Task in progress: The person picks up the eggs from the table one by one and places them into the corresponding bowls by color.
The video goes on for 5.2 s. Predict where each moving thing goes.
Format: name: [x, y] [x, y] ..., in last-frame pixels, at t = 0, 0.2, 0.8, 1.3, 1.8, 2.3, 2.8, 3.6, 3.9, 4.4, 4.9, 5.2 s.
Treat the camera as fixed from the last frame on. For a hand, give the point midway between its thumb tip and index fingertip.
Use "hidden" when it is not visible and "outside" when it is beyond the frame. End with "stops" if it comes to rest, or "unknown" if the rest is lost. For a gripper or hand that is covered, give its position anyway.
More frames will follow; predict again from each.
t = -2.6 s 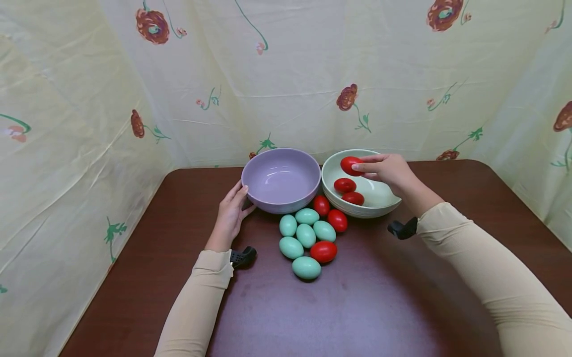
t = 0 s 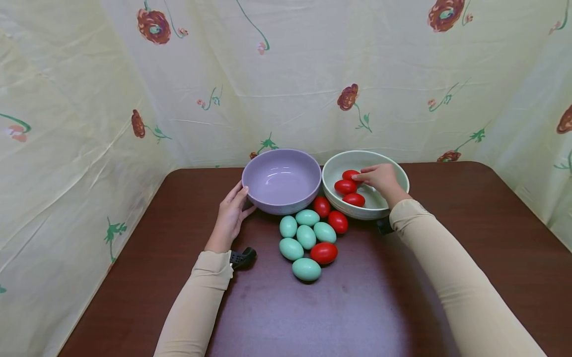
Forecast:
red egg: [324, 253] [324, 253] [324, 253] [324, 253] [324, 253] [322, 253] [321, 256] [326, 239] [332, 224] [348, 197] [362, 181] [362, 178]
right hand: [358, 173] [358, 169] [353, 179] [337, 216] [327, 235] [320, 249] [319, 255] [326, 236] [332, 220] [349, 193] [362, 177] [363, 174]

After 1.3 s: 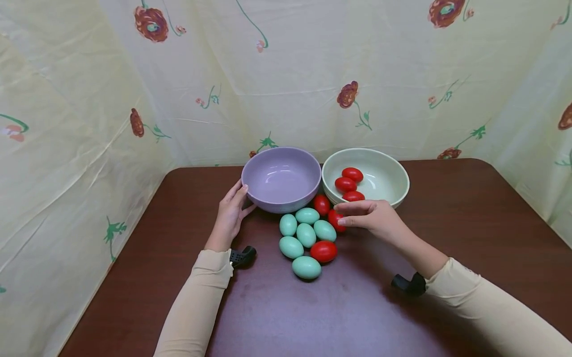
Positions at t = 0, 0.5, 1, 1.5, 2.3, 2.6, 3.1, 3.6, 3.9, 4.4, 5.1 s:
red egg: [324, 251] [324, 251] [323, 251] [321, 254] [326, 238] [332, 222] [348, 196] [362, 179] [362, 177] [368, 178] [366, 182]
right hand: [337, 215] [327, 234] [320, 247] [319, 254] [326, 235] [332, 219] [349, 191] [362, 175] [364, 172] [369, 173] [367, 179]

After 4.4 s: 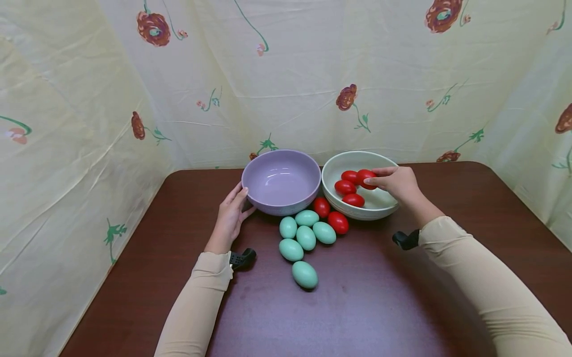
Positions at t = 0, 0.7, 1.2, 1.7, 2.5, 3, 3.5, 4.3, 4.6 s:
right hand: [368, 175] [366, 181] [363, 186] [370, 166] [359, 210] [355, 225] [353, 227] [341, 222] [336, 223]

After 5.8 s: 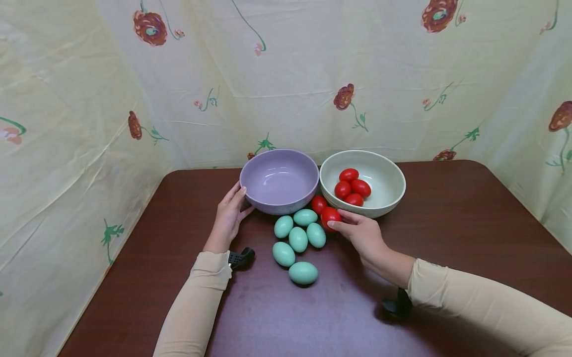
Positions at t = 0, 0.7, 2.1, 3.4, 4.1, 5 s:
red egg: [331, 219] [337, 207] [368, 167] [368, 169] [366, 175] [365, 176]
right hand: [332, 216] [339, 202] [371, 161] [370, 165] [367, 173] [359, 163]

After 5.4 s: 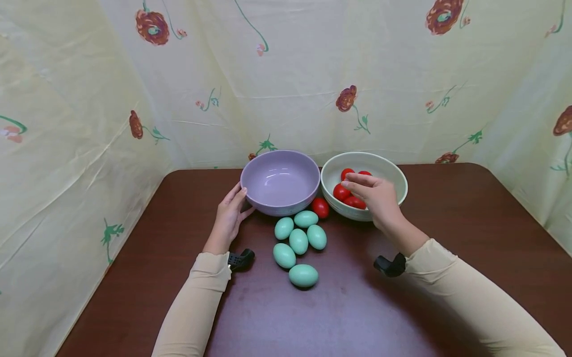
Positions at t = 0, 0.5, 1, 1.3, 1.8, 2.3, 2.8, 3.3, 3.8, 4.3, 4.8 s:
mint green egg: [316, 237] [316, 237] [316, 237] [316, 237] [317, 235] [317, 236] [317, 236] [317, 225] [310, 208] [305, 187] [295, 180]
right hand: [345, 177] [330, 197] [324, 215] [322, 220] [317, 230] [314, 232] [315, 233] [317, 221] [308, 203] [304, 182] [293, 176]

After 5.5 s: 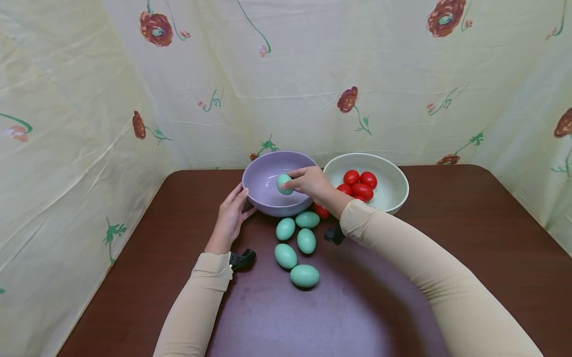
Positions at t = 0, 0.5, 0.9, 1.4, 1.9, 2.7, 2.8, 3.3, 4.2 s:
mint green egg: [285, 184] [281, 187] [279, 191] [276, 196] [275, 197] [273, 192] stops
right hand: [282, 180] [277, 185] [276, 189] [273, 196] [274, 195] [283, 189] [287, 193] [302, 203] [314, 229]

